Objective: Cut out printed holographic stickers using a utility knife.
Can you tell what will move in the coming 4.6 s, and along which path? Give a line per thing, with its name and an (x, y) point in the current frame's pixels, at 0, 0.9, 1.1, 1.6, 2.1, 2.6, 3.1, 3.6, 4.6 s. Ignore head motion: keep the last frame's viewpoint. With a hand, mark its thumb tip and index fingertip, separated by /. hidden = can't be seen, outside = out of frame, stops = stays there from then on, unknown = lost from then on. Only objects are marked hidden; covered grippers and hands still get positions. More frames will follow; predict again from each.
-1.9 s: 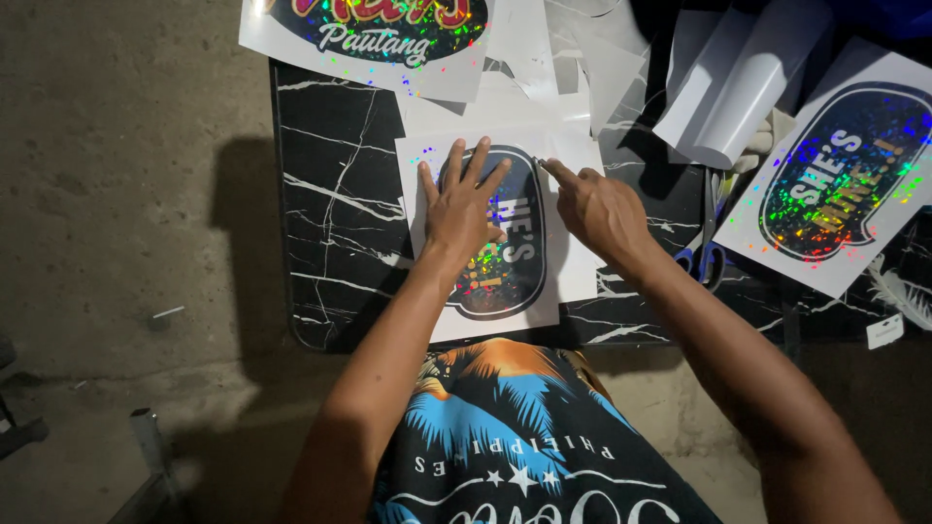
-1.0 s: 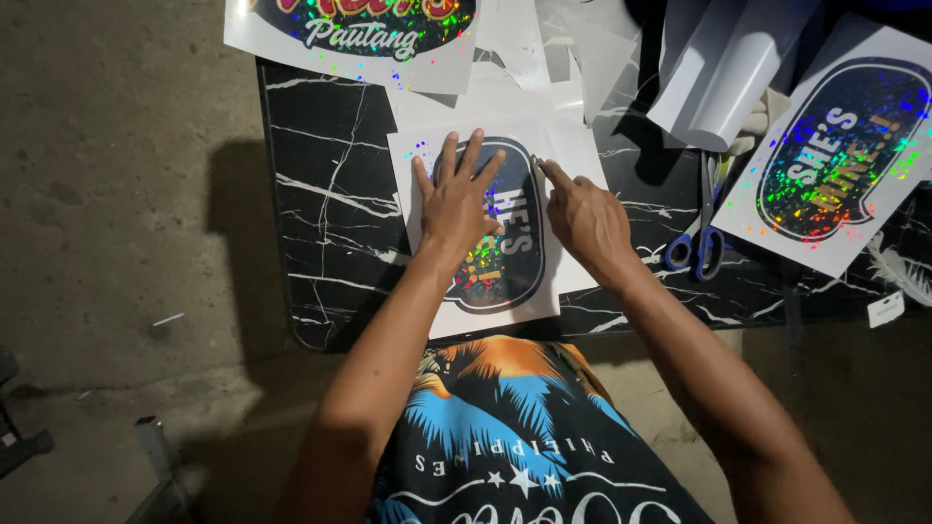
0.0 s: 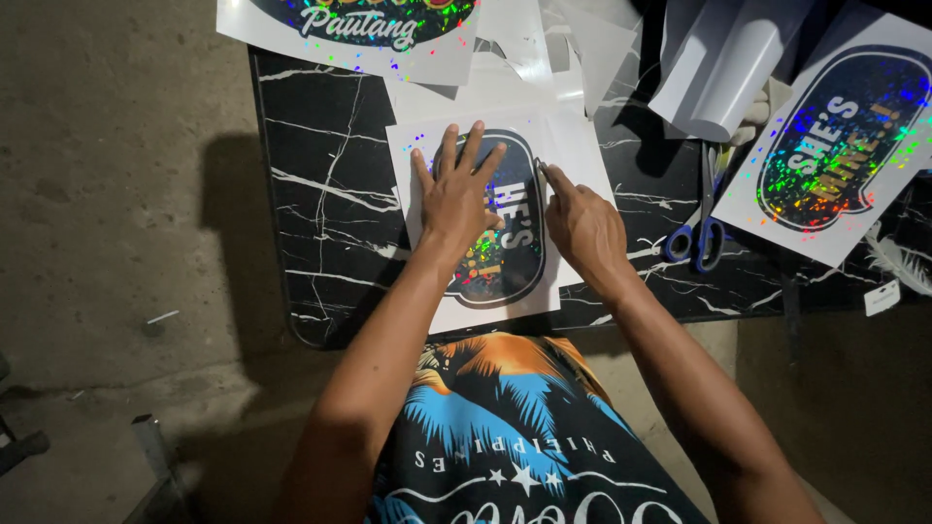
utility knife: (545, 178) (549, 183) (550, 186) (552, 194) (553, 202) (554, 211) (555, 222) (557, 233) (560, 254)
left hand: (497, 229)/(504, 148) (506, 248)/(524, 156) stops
right hand: (555, 201)/(549, 169) (561, 202)/(556, 171) (561, 206)/(556, 173) (563, 214)/(558, 181) (563, 222)/(559, 189) (563, 232)/(558, 198) (564, 244)/(561, 209) (563, 254)/(563, 220) (562, 276)/(563, 241)

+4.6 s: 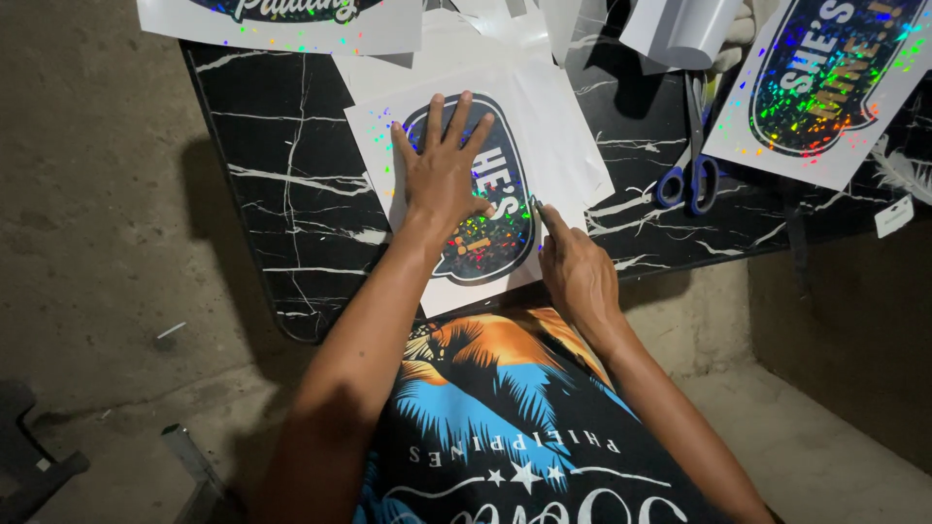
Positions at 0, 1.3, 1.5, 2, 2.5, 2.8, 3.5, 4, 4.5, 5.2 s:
"HE'S MINE" holographic sticker sheet: (454, 195) (454, 192) (453, 193) (455, 192) (461, 196) (466, 192) (451, 190) (429, 165) (427, 175) (428, 180)
utility knife: (543, 221) (548, 233) (549, 237) (551, 246) (552, 259) (556, 260) (585, 223) (511, 75) (502, 83) (502, 98)
left hand: (487, 218)/(492, 117) (485, 217)/(492, 116) (485, 216)/(492, 116) (486, 216)/(492, 116) (489, 214)/(492, 115) (470, 154)/(452, 83) (371, 85)/(367, 89) (315, 168)/(316, 167) (419, 178)/(402, 139) (478, 203)/(470, 114)
right hand: (547, 244)/(545, 207) (554, 262)/(552, 222) (553, 265)/(553, 227) (550, 270)/(554, 235) (551, 277)/(555, 244) (549, 278)/(562, 240) (581, 244)/(584, 201) (532, 87)/(509, 66) (522, 81)/(489, 80) (529, 107)/(492, 92)

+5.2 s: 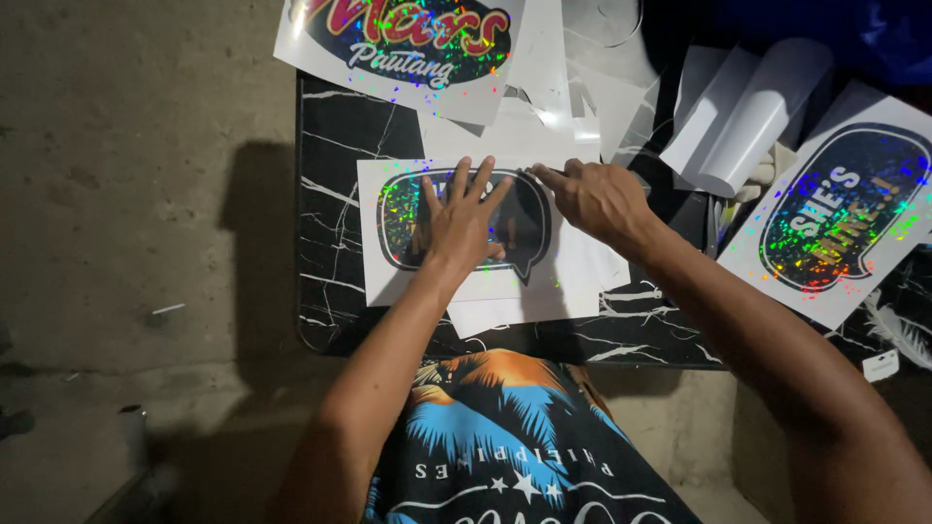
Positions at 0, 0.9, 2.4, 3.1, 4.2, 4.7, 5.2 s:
utility knife: (543, 176) (547, 180) (556, 192) (559, 201) (567, 225) (576, 209) (578, 210)
left hand: (498, 258)/(510, 182) (498, 258)/(510, 184) (495, 258)/(509, 183) (496, 259)/(509, 183) (498, 256)/(513, 180) (515, 251)/(544, 196) (517, 252)/(546, 197)
right hand: (564, 188)/(535, 169) (568, 194)/(541, 171) (570, 212)/(554, 185) (572, 222)/(557, 193) (572, 248)/(569, 211) (584, 230)/(574, 201) (584, 231)/(575, 201)

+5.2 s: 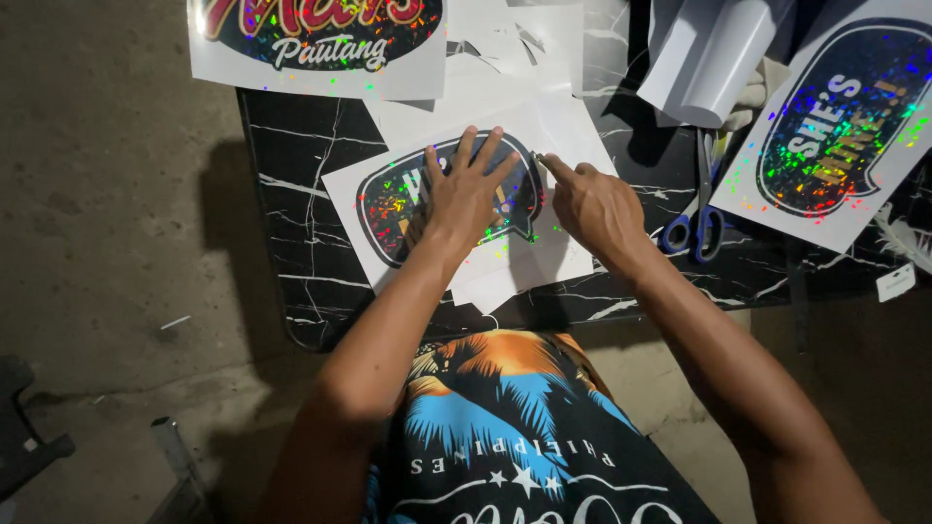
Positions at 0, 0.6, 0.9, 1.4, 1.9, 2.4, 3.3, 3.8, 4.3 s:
"HE'S MINE" holographic sticker sheet: (447, 207) (446, 206) (446, 203) (446, 204) (447, 201) (448, 200) (452, 205) (453, 205) (469, 205)
utility knife: (549, 167) (548, 176) (548, 181) (549, 188) (555, 198) (557, 206) (558, 227) (562, 233) (588, 171)
left hand: (495, 221)/(516, 157) (495, 221)/(517, 156) (496, 222)/(517, 156) (496, 222)/(516, 156) (497, 219)/(518, 155) (496, 219)/(519, 156) (500, 222)/(519, 157) (470, 197)/(453, 119) (436, 130)/(430, 129)
right hand: (558, 190)/(544, 158) (561, 197)/(548, 165) (560, 203)/(549, 171) (560, 208)/(555, 178) (561, 222)/(557, 190) (561, 231)/(559, 195) (558, 244)/(562, 214) (558, 249)/(566, 213) (592, 192)/(589, 155)

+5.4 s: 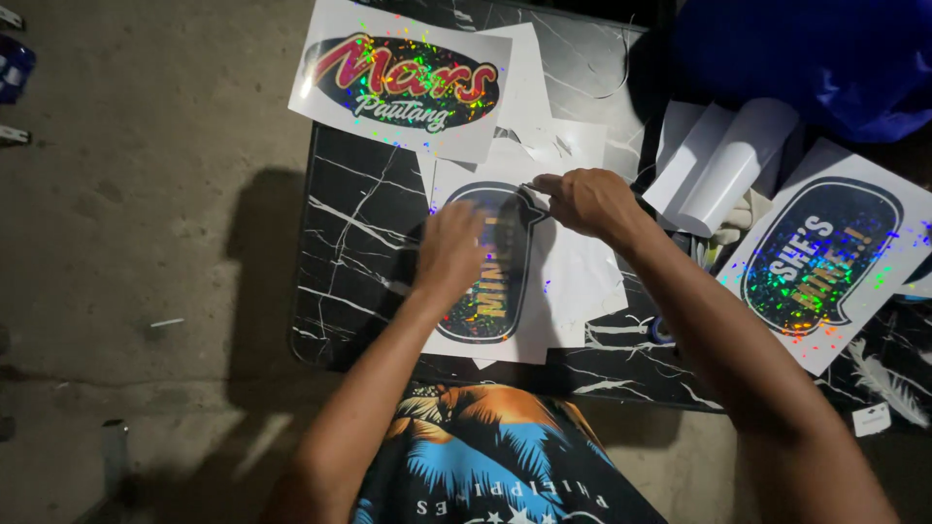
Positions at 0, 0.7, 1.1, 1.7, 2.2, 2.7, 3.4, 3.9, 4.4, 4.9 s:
utility knife: (542, 186) (535, 195) (536, 196) (540, 200) (542, 203) (545, 208) (549, 217) (554, 226) (570, 221) (572, 221)
left hand: (486, 250)/(481, 213) (500, 268)/(514, 198) (499, 266)/(515, 196) (498, 266)/(516, 197) (497, 266)/(515, 197) (498, 266)/(515, 198) (500, 266)/(516, 200) (497, 271)/(515, 202) stops
right hand: (559, 202)/(539, 183) (555, 208)/(534, 186) (555, 210)/(535, 191) (556, 214)/(537, 194) (556, 219)/(540, 197) (558, 228)/(542, 203) (557, 239)/(546, 214) (543, 234)/(539, 211) (559, 222)/(551, 203) (579, 236)/(567, 204)

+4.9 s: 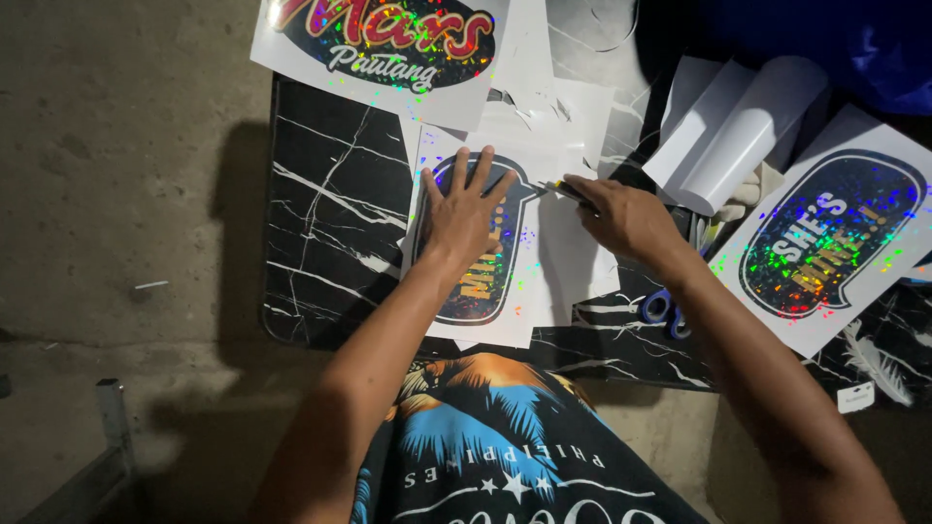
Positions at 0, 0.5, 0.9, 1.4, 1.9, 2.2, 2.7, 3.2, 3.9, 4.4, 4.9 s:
"HE'S MINE" holographic sticker sheet: (470, 239) (471, 238) (472, 237) (472, 237) (472, 236) (473, 237) (474, 237) (477, 238) (488, 241) (504, 239) (533, 244)
utility knife: (574, 195) (566, 194) (567, 191) (560, 187) (561, 186) (563, 188) (572, 193) (583, 201) (582, 260) (606, 229) (570, 155)
left hand: (494, 252)/(516, 173) (494, 252)/(515, 174) (494, 252)/(516, 173) (495, 252)/(516, 174) (497, 251)/(516, 173) (495, 252)/(516, 173) (497, 251)/(517, 173) (496, 251)/(517, 174) (475, 232)/(452, 186) (462, 234)/(433, 195) (506, 316)/(484, 281)
right hand: (581, 212)/(569, 176) (578, 212)/(564, 175) (579, 212)/(563, 175) (580, 198)/(557, 176) (582, 198)/(558, 177) (581, 197)/(560, 177) (594, 209)/(573, 182) (598, 222)/(584, 193) (583, 259)/(574, 253) (602, 229)/(596, 222) (569, 172)/(580, 152)

